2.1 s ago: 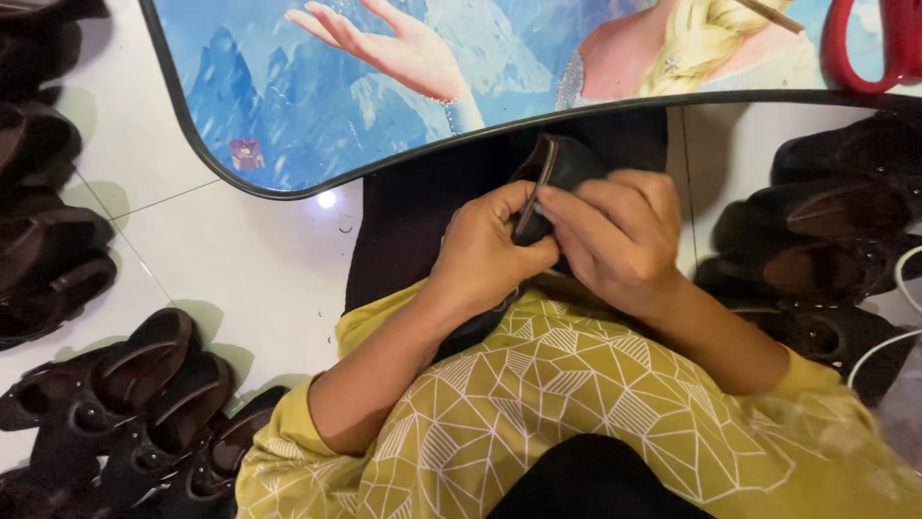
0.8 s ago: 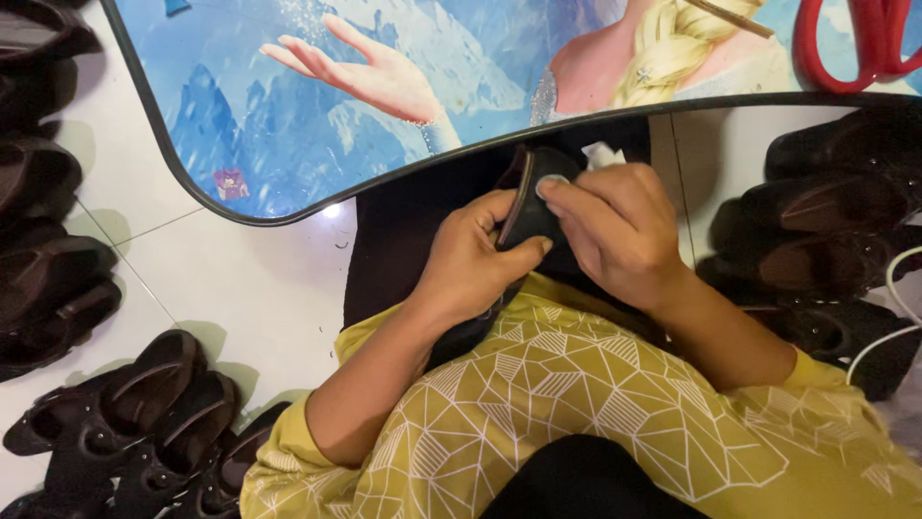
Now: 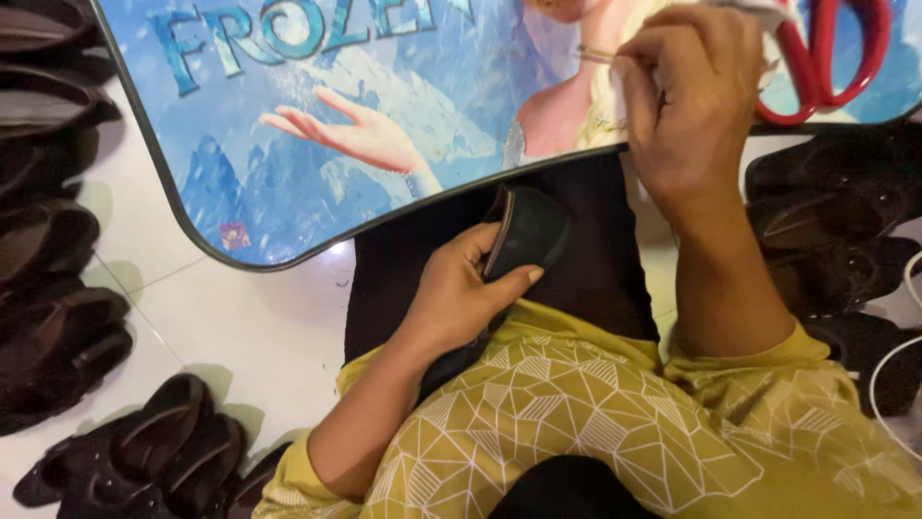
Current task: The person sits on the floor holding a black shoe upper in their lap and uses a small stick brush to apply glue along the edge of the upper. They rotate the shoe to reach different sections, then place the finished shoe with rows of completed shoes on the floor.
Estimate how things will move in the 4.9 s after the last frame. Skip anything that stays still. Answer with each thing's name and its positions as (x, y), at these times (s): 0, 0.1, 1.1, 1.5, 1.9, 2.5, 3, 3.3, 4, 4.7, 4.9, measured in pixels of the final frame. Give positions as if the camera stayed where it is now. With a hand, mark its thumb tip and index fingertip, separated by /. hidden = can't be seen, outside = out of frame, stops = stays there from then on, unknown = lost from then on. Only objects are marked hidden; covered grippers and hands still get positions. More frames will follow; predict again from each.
black shoe with brown trim: (516, 259) (514, 264) (537, 270) (534, 273) (531, 273) (528, 261) (528, 256) (525, 258) (513, 263) stops
small thin stick brush: (617, 59) (637, 62) (611, 244) (587, 243) (578, 241) (572, 233) (570, 240) (568, 245) (548, 258) (552, 261) (556, 259)
left hand: (537, 274)/(534, 239) (537, 278)/(538, 247) (553, 286)/(556, 255) (551, 291)/(552, 270) (549, 291)/(551, 270) (542, 279)/(545, 257) (540, 274)/(542, 244) (533, 276)/(534, 245) (527, 278)/(524, 246) stops
right hand: (630, 67)/(642, 51) (643, 85)/(651, 68) (644, 236)/(636, 228) (601, 244)/(593, 237) (596, 243)/(580, 233) (588, 226)/(583, 210) (595, 240)/(584, 220) (581, 250)/(578, 226) (569, 273)/(560, 242) (570, 265)/(564, 245) (567, 259)/(568, 243)

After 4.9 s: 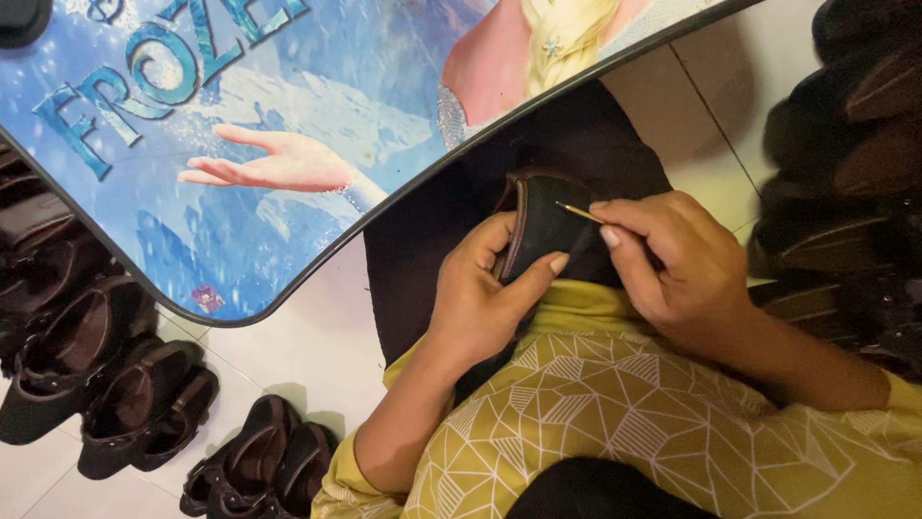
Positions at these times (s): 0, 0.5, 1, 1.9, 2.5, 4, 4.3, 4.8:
black shoe with brown trim: (539, 248) (539, 253) (545, 256) (544, 260) (540, 264) (550, 299) (540, 292) (541, 285)
small thin stick brush: (599, 221) (583, 259) (587, 240) (591, 243) (592, 251) (584, 337) (567, 338) (574, 324)
left hand: (558, 262)/(548, 235) (558, 266)/(546, 253) (562, 272)/(557, 247) (560, 275)/(554, 252) (557, 280)/(548, 237) (510, 326)/(526, 323) (512, 320)/(523, 310) (492, 312)/(519, 310)
right hand: (607, 233)/(603, 214) (598, 258)/(592, 249) (599, 242)/(596, 230) (595, 252)/(595, 244) (600, 253)/(602, 242) (598, 341)/(597, 341) (579, 342)/(573, 343) (595, 330)/(581, 326)

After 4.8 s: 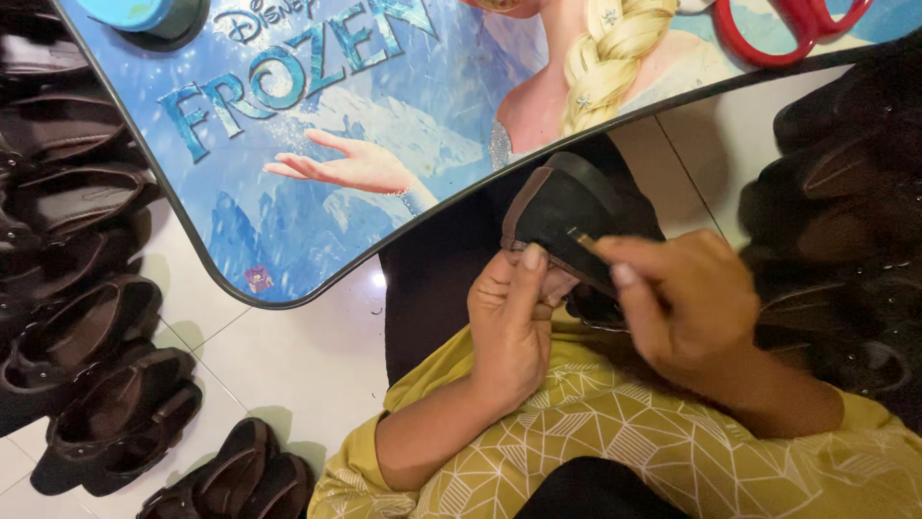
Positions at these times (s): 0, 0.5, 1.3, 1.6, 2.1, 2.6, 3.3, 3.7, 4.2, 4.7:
small thin stick brush: (604, 252) (601, 251) (598, 254) (589, 271) (596, 254) (594, 257) (593, 248) (599, 245) (608, 251) (599, 261)
left hand: (530, 252)/(552, 252) (535, 256)/(564, 260) (543, 259)/(571, 260) (544, 258)/(571, 262) (540, 255)/(567, 259) (532, 254)/(558, 255) (521, 244)/(545, 245) (521, 242)/(549, 237) (543, 251)/(553, 233) (546, 250)/(556, 228)
right hand: (620, 262)/(611, 247) (614, 263)/(612, 247) (610, 261)/(610, 249) (604, 276)/(602, 265) (613, 268)/(607, 251) (605, 274)/(604, 260) (602, 257)/(600, 245) (604, 257)/(610, 241) (626, 258)/(623, 241) (610, 272)/(611, 251)

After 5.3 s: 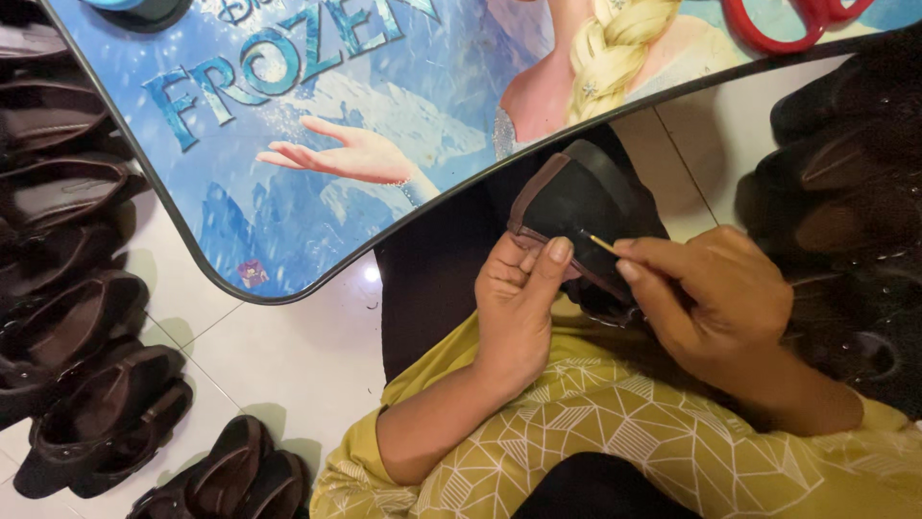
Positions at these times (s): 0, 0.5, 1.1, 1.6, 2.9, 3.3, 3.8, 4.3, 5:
small thin stick brush: (617, 252) (613, 264) (616, 247) (615, 246) (605, 244) (604, 243) (628, 233) (614, 246) (618, 243)
left hand: (562, 241)/(567, 233) (561, 247)/(565, 242) (566, 252)/(572, 242) (565, 251)/(570, 242) (569, 250)/(574, 246) (567, 249)/(572, 245) (562, 249)/(566, 246) (563, 245)/(566, 244) (578, 254)/(565, 231)
right hand: (625, 265)/(630, 247) (624, 273)/(630, 260) (622, 257)/(629, 243) (624, 264)/(631, 249) (611, 254)/(613, 243) (609, 254)/(614, 241) (631, 243)/(638, 230) (617, 257)/(623, 243) (626, 251)/(632, 237)

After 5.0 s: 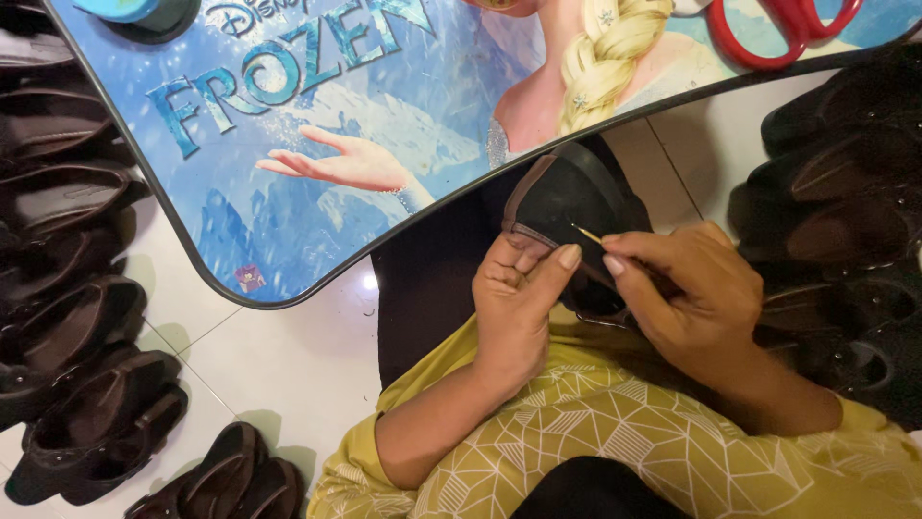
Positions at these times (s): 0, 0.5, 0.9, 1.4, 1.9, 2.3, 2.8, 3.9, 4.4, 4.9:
small thin stick brush: (608, 247) (613, 240) (617, 246) (601, 253) (601, 247) (608, 243) (601, 243) (620, 244) (627, 244) (631, 249)
left hand: (570, 258)/(557, 235) (570, 255)/(558, 243) (570, 258)/(557, 250) (570, 252)/(559, 241) (569, 258)/(556, 250) (574, 260)/(565, 244) (576, 259)/(569, 242) (577, 262)/(571, 244) (575, 258)/(558, 257) (575, 259)/(558, 262)
right hand: (616, 255)/(622, 241) (620, 246)/(629, 229) (627, 244)/(624, 233) (606, 261)/(608, 248) (604, 261)/(606, 246) (609, 254)/(619, 235) (608, 254)/(611, 236) (624, 252)/(633, 236) (634, 244)/(636, 230) (648, 246)/(639, 238)

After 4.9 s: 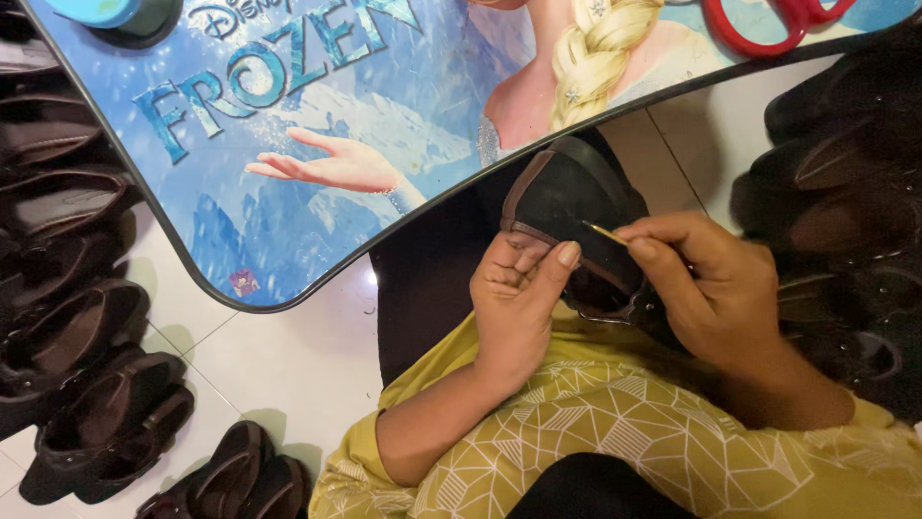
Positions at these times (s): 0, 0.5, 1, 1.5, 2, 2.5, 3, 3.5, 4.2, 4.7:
black shoe with brown trim: (582, 225) (585, 227) (582, 229) (578, 230) (578, 230) (577, 232) (579, 237) (575, 237) stops
small thin stick brush: (624, 242) (621, 247) (615, 238) (607, 243) (615, 240) (616, 243) (627, 239) (619, 236) (607, 257) (608, 244)
left hand: (568, 253)/(551, 256) (586, 263)/(569, 222) (581, 262)/(562, 229) (576, 260)/(560, 228) (574, 263)/(559, 223) (574, 264)/(558, 232) (571, 263)/(557, 224) (568, 264)/(552, 230) (568, 268)/(550, 225) (565, 268)/(546, 224)
right hand: (641, 239)/(632, 231) (629, 253)/(637, 236) (624, 245)/(632, 229) (619, 244)/(618, 231) (622, 250)/(630, 232) (622, 251)/(630, 235) (640, 236)/(632, 230) (629, 245)/(630, 230) (610, 263)/(621, 249) (611, 250)/(622, 233)

